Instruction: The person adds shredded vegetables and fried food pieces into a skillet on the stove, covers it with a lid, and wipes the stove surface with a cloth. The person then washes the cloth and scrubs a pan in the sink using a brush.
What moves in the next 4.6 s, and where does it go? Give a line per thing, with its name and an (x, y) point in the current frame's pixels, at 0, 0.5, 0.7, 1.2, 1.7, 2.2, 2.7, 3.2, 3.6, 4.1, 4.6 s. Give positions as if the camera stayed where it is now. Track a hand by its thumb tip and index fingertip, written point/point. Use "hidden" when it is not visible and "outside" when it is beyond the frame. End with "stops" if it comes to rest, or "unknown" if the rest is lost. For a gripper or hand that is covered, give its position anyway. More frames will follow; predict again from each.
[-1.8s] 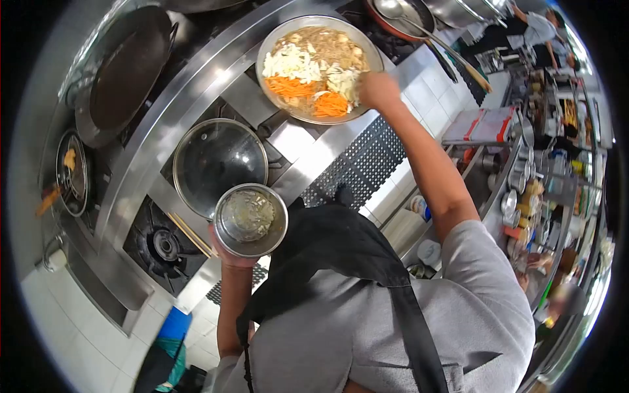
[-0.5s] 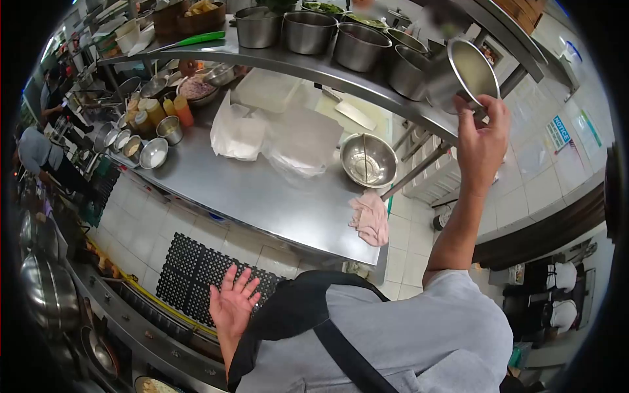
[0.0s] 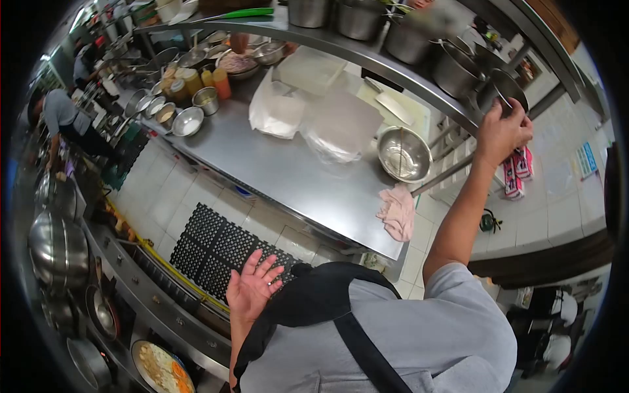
small steel container: (500, 94) (490, 103) hidden hidden hidden hidden hidden hidden hidden hidden hidden
left hand: (230, 270)/(260, 251) (227, 282)/(252, 260) (227, 293)/(241, 271) outside outside outside outside outside outside outside outside
right hand: (496, 101)/(511, 100) (496, 95)/(511, 87) (401, 108)/(379, 88) (186, 289)/(177, 281) (200, 333)/(194, 323) (296, 279)/(297, 279) (260, 323)/(264, 319) outside outside outside outside

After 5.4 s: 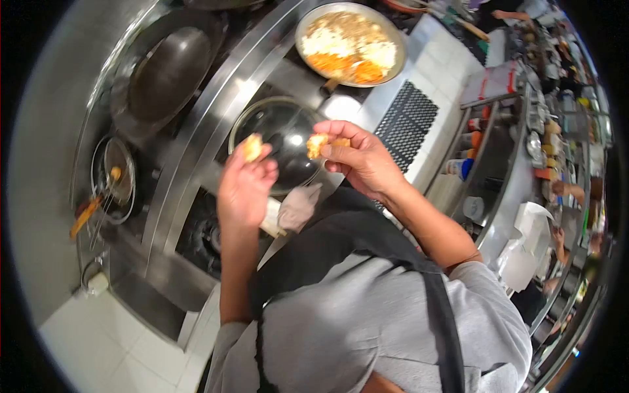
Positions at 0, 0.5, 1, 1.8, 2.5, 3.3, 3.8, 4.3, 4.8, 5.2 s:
large fried food piece: (320, 145) (396, 53) hidden hidden hidden hidden hidden hidden hidden hidden
glass lid with black knob: (280, 145) (280, 145) (280, 145) (280, 145) (280, 145) (280, 145) (282, 143) (267, 128) (355, 30) (359, 40)
left hand: (233, 153)/(252, 139) (240, 165)/(248, 159) (249, 151)/(255, 147) (299, 132)/(283, 103) (112, 173)/(108, 174) (299, 46)/(295, 40) (286, 146)/(279, 129) (261, 115)/(265, 93) (363, 20)/(356, 9) (371, 37)/(367, 24)
right hand: (327, 148)/(319, 129) (390, 54)/(389, 48) (390, 50)/(390, 43) (329, 118)/(323, 112) (343, 52)/(347, 51) (405, 131)/(402, 122) (402, 183)/(401, 173) (403, 214)/(405, 211) (414, 221)/(411, 222) (408, 228)/(407, 231)

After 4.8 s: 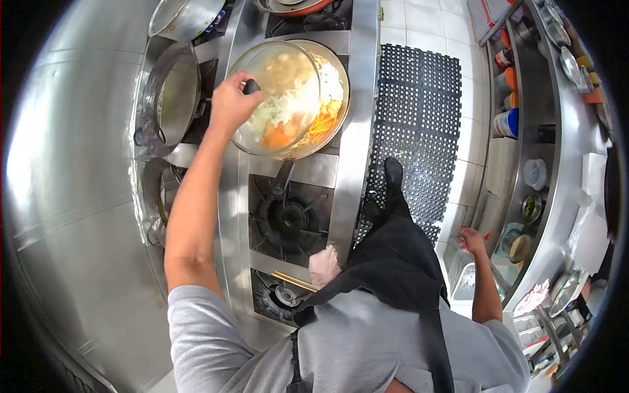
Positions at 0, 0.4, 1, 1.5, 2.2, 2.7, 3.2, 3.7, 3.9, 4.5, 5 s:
glass lid with black knob: (272, 97) (291, 95) (291, 98) (286, 99) (296, 99) stops
metal stove knob: hidden hidden hidden hidden hidden hidden hidden hidden hidden (397, 162) (380, 150)
left hand: (260, 96)/(249, 83) (292, 91)/(281, 77) (287, 95)/(279, 85) (281, 97)/(271, 87) (288, 98)/(279, 88) (289, 96)/(280, 84) (177, 117)/(176, 89) (377, 245)/(382, 230) (397, 272)/(399, 265) (413, 263)/(407, 263) (371, 144)/(373, 146)
right hand: (460, 232)/(458, 232) (456, 241)/(456, 243) (459, 229)/(458, 229) (457, 231)/(456, 231) (457, 232)/(457, 232) (455, 228)/(455, 228) (462, 233)/(461, 234) (463, 269)/(464, 264) (489, 303)/(493, 299) (542, 258)/(543, 262) (548, 245)/(553, 248)

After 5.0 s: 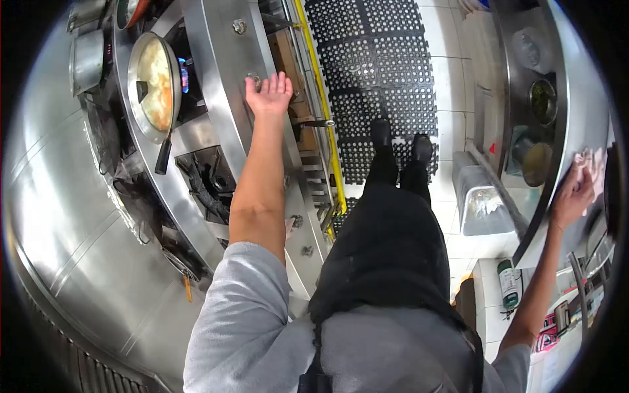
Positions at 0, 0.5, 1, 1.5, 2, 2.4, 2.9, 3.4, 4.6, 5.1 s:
pink cloth: (289, 228) (289, 228) (289, 228) (289, 228) (289, 228) (289, 228) (289, 228) (289, 228) (226, 131) (194, 142)
metal stove knob: (254, 82) (253, 79) (253, 79) (253, 78) (253, 79) (252, 79) (253, 79) (230, 97) hidden hidden
left hand: (248, 79)/(267, 77) (245, 78)/(261, 77) (245, 79)/(261, 78) (245, 79)/(261, 77) (245, 79)/(262, 77) (245, 79)/(262, 77) (246, 79)/(262, 76) (279, 181)/(262, 165) (252, 251)/(253, 252) (255, 250)/(253, 253)
right hand: (577, 162)/(586, 168) (576, 165)/(584, 167) (576, 167)/(585, 168) (575, 168)/(585, 167) (576, 168)/(584, 167) (576, 168)/(584, 166) (577, 168)/(585, 165) (578, 163)/(587, 156) (214, 168)/(205, 151) (178, 170)/(174, 162)

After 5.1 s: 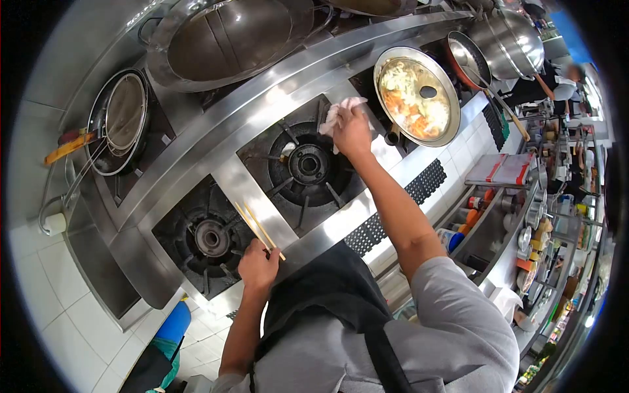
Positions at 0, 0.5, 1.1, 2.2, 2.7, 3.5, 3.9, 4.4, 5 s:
pink cloth: (342, 118) (341, 74) (245, 140) (214, 268) (268, 195) (230, 290) (377, 184) (455, 122) (333, 242)
pair of wooden chopsticks: (259, 230) (258, 230) (281, 225) (210, 340) (225, 333) (214, 326) (270, 275) (284, 233) (274, 225)
left hand: (278, 251)/(264, 248) (278, 251)/(262, 248) (272, 251)/(266, 249) (224, 347)/(220, 347) (237, 341)/(233, 339) (231, 336)/(223, 334) (277, 291)/(269, 287) (291, 247)/(282, 248) (290, 276)/(281, 276)
right hand: (339, 120)/(343, 110) (334, 74)/(346, 67) (213, 164)/(211, 155) (223, 313)/(215, 310) (208, 204)/(213, 190) (240, 310)/(229, 307) (384, 198)/(387, 183) (450, 129)/(456, 119) (344, 230)/(334, 215)

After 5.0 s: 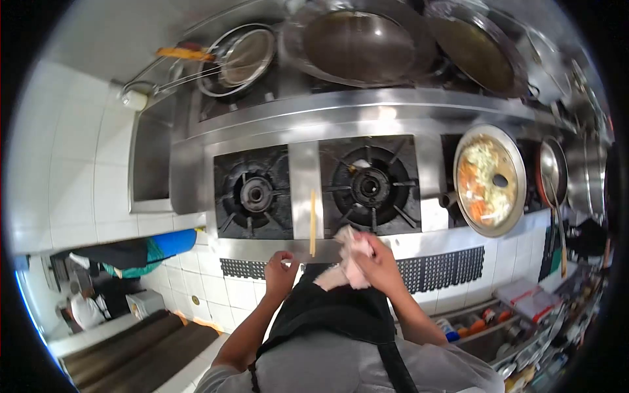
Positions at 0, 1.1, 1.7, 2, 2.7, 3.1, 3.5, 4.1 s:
pink cloth: (347, 260) (168, 209) (129, 200) (165, 113) (188, 69) (193, 69) (193, 69) (154, 72)
left hand: (295, 263)/(288, 258) (152, 244)/(156, 242) (137, 213)/(142, 211) (130, 191)/(135, 189) (144, 160)/(151, 159) (149, 126)/(157, 126) (155, 97)/(160, 97) (152, 97)/(162, 96)
right hand: (359, 252)/(361, 235) (164, 190)/(166, 185) (123, 179)/(125, 174) (165, 90)/(161, 95) (183, 77)/(189, 66) (188, 77)/(197, 63) (190, 80)/(196, 78) (154, 67)/(157, 61)

